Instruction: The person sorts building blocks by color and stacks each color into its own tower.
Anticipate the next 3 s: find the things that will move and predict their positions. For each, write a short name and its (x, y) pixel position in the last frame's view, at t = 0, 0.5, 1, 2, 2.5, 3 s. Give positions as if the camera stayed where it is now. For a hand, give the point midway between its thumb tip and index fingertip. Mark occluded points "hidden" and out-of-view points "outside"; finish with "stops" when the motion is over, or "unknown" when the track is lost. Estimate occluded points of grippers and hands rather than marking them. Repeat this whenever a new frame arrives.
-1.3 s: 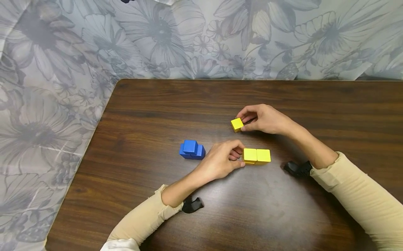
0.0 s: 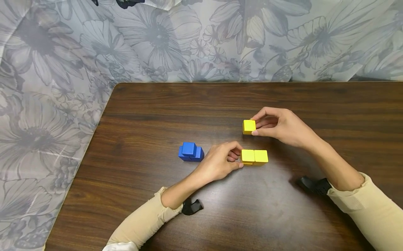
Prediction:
yellow cube block: (249, 127) (255, 131) (256, 138) (257, 150) stops
right hand: (258, 128) (265, 133) (266, 140) (267, 154) (268, 156) (266, 157)

